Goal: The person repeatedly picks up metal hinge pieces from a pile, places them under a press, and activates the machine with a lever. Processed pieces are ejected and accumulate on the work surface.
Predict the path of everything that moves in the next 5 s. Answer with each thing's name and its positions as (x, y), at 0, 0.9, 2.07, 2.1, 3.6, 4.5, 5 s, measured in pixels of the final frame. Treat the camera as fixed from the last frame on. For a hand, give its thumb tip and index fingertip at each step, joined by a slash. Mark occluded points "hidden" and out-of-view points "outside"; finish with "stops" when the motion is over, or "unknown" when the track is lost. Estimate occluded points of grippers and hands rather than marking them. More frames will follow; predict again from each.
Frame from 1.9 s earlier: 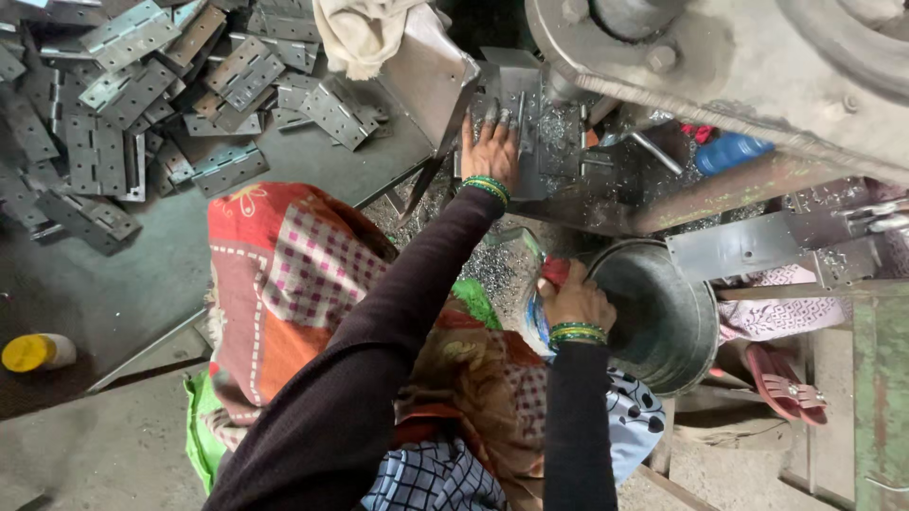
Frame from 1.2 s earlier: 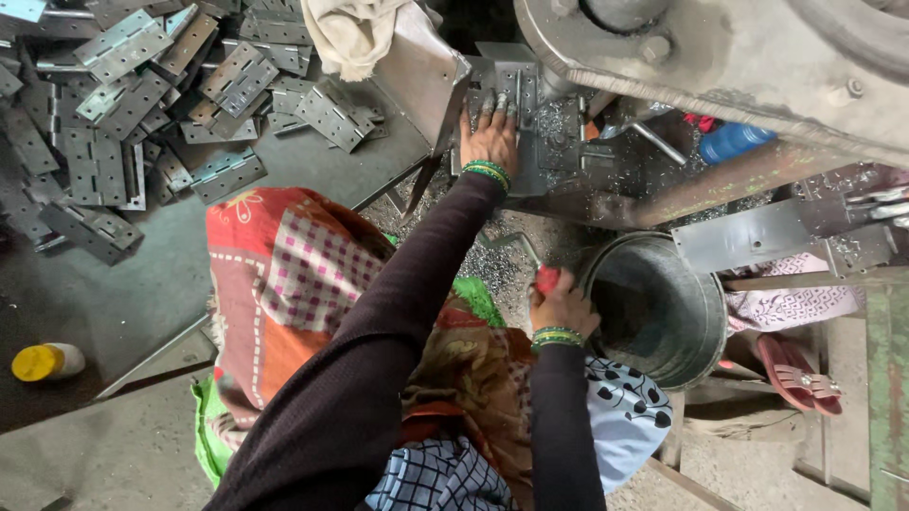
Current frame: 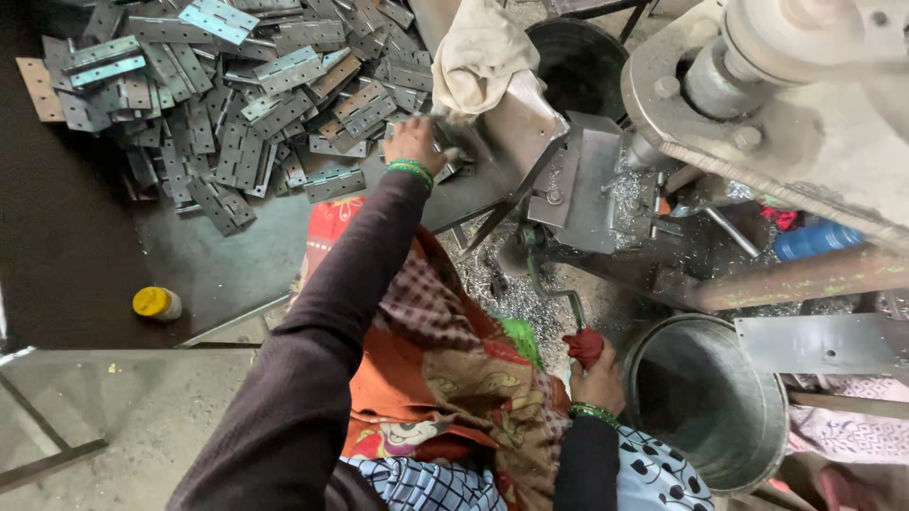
steel hinge: (438, 153) (438, 203) (555, 210) (552, 209) (588, 207) (595, 186) (597, 174)
left hand: (457, 154)/(433, 118) (455, 206)/(454, 182) (553, 242)/(551, 203) (557, 236)/(542, 196) (581, 234)/(585, 211) (589, 200)/(593, 172) (593, 189)/(594, 169)
right hand: (574, 363)/(605, 338) (576, 362)/(611, 336) (572, 364)/(606, 340) (571, 365)/(606, 341) (578, 359)/(617, 346) (577, 357)/(614, 345) (590, 354)/(625, 347)

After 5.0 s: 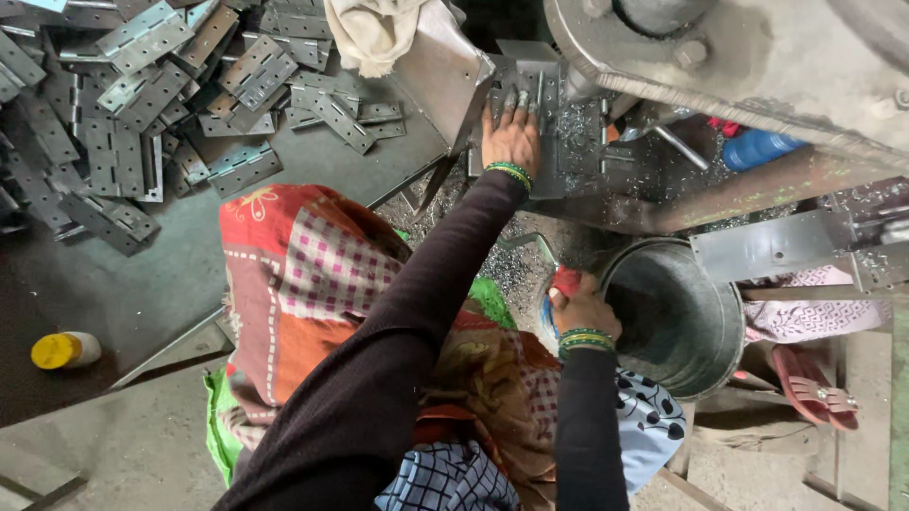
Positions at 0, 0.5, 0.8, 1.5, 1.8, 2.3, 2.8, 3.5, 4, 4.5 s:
crank lever with red cloth-wrapped grip: (565, 281) (567, 280) (548, 293) (546, 286) (543, 283) (547, 283) (556, 285) (553, 285) (551, 289) (563, 282)
steel hinge: (535, 105) (536, 106) (530, 102) (539, 203) (548, 162) (548, 158) (530, 148) (529, 149) (532, 147) (534, 133)
left hand: (533, 123)/(532, 98) (528, 126)/(535, 93) (527, 122)/(538, 94) (510, 203)/(530, 193) (540, 171)/(545, 147) (533, 183)/(538, 144) (530, 173)/(525, 138) (529, 181)/(524, 144) (530, 174)/(526, 142) (534, 158)/(531, 127)
right hand: (555, 292)/(588, 279) (559, 294)/(587, 280) (533, 302)/(564, 284) (533, 301)/(567, 274) (536, 300)/(563, 275) (537, 299)/(565, 277) (541, 295)/(578, 277) (539, 292)/(575, 282) (544, 302)/(570, 282) (550, 293)/(582, 278)

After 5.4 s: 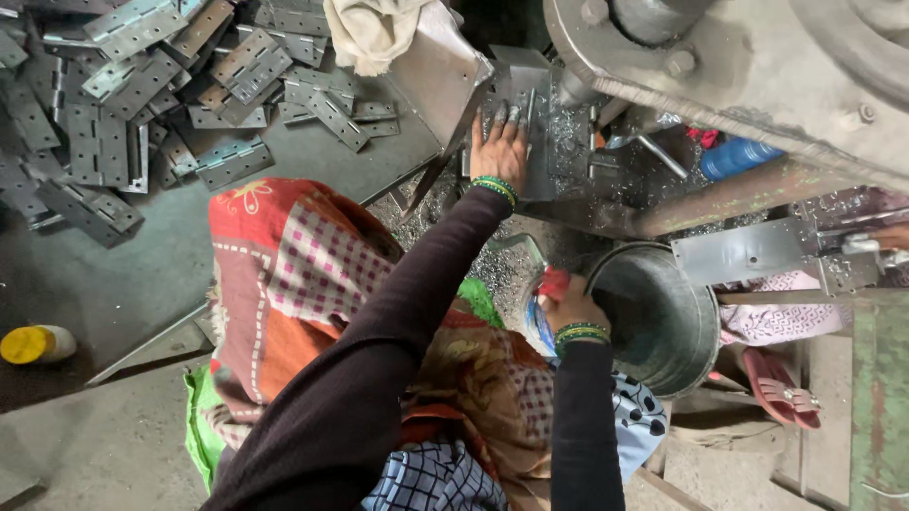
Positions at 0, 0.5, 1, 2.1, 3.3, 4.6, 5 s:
crank lever with red cloth-wrapped grip: (554, 282) (541, 292) (536, 287) (539, 289) (539, 290) (547, 281) (544, 288)
steel hinge: (339, 122) (339, 122) (339, 122) (353, 136) (375, 156) (514, 172) (525, 154)
left hand: (523, 139)/(523, 113) (518, 154)/(527, 125) (516, 175)/(526, 127) (372, 136)/(369, 123) (375, 122)/(371, 137) (510, 187)/(514, 155) (520, 175)/(520, 147)
right hand: (546, 299)/(574, 280) (529, 306)/(557, 285) (523, 298)/(553, 273) (530, 301)/(558, 276) (529, 302)/(560, 278) stops

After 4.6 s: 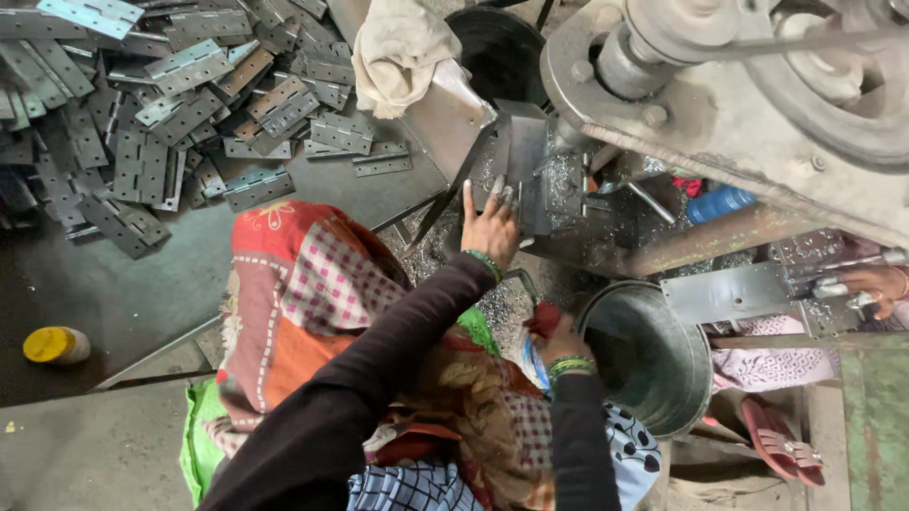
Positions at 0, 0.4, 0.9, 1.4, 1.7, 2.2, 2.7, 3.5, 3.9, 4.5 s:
crank lever with red cloth-wrapped grip: (544, 318) (541, 325) (539, 325) (553, 310) (536, 327) (533, 328) (530, 331) (533, 322) (531, 320) (552, 308)
steel hinge: (514, 210) (526, 196) (523, 195) (524, 185) (526, 182) (525, 168) (526, 156) (518, 232) (518, 204) (522, 194)
left hand: (510, 226)/(514, 197) (519, 215)/(520, 190) (516, 223)/(515, 203) (520, 208)/(522, 178) (519, 197)/(523, 173) (528, 181)/(529, 145) (520, 171)/(527, 148) (507, 233)/(530, 217) (532, 249)/(531, 230) (520, 209)/(518, 185)

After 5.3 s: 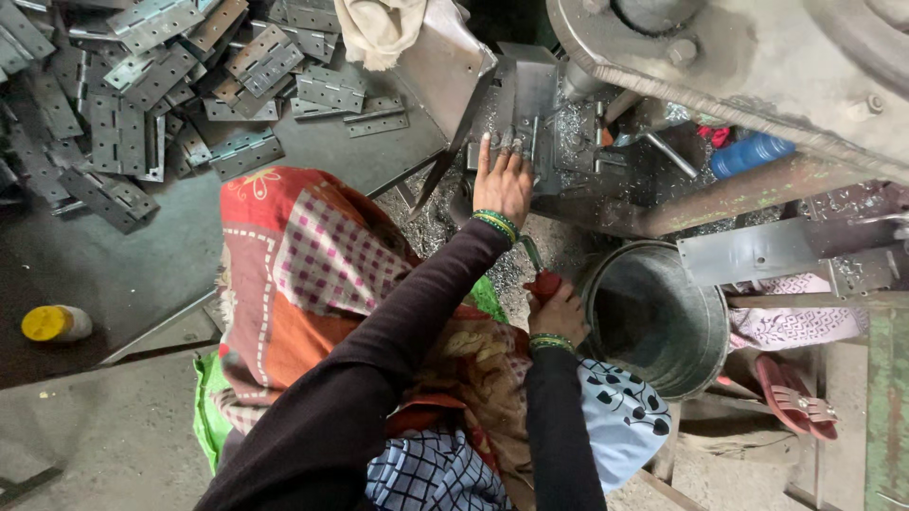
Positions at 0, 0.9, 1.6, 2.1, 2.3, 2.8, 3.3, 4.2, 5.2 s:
crank lever with red cloth-wrapped grip: (545, 285) (563, 270) (559, 277) (566, 268) (543, 288) (549, 286) (560, 273) (541, 283) (548, 290)
steel hinge: (530, 149) (528, 147) (533, 133) (533, 124) (534, 118) (537, 102) (534, 102) hidden hidden
left hand: (522, 176)/(521, 155) (516, 177)/(521, 160) (525, 164)/(525, 148) (522, 156)/(524, 129) (525, 153)/(529, 127) (535, 131)/(533, 105) (518, 157)/(527, 126) (520, 162)/(524, 123) (341, 82)/(336, 66)
right hand: (527, 299)/(566, 286) (549, 286)/(581, 269) (548, 294)/(576, 276) (556, 286)/(586, 271) (532, 304)/(564, 277) (538, 296)/(571, 280) (548, 290)/(578, 273) (526, 295)/(556, 275) (535, 301)/(564, 278)

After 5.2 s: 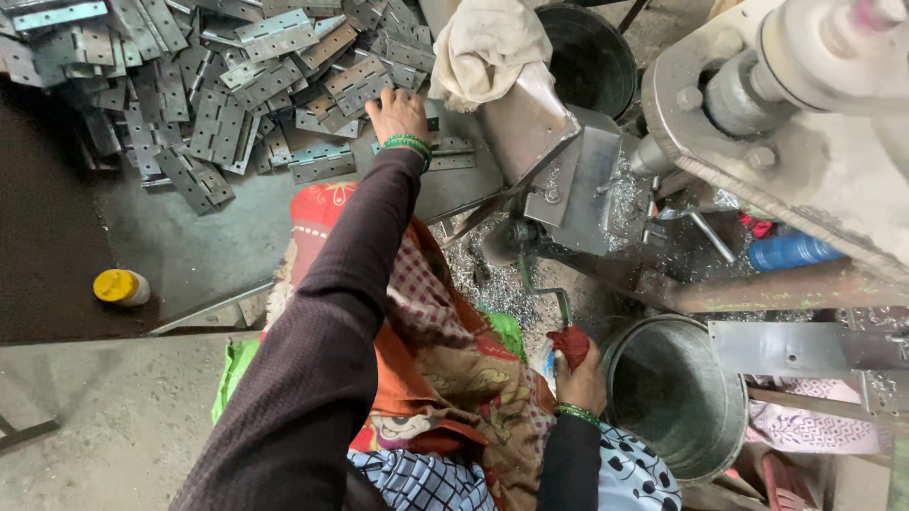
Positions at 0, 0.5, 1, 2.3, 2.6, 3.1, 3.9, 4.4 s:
steel hinge: (408, 119) (431, 141) (576, 228) (584, 209) (582, 207) (586, 196) (590, 182) (597, 166)
left hand: (418, 114)/(417, 99) (436, 150)/(433, 137) (554, 226)/(578, 213) (567, 235)/(575, 207) (562, 233)/(572, 205) (573, 216)/(581, 192) (578, 198)/(588, 172) (581, 188)/(590, 160)

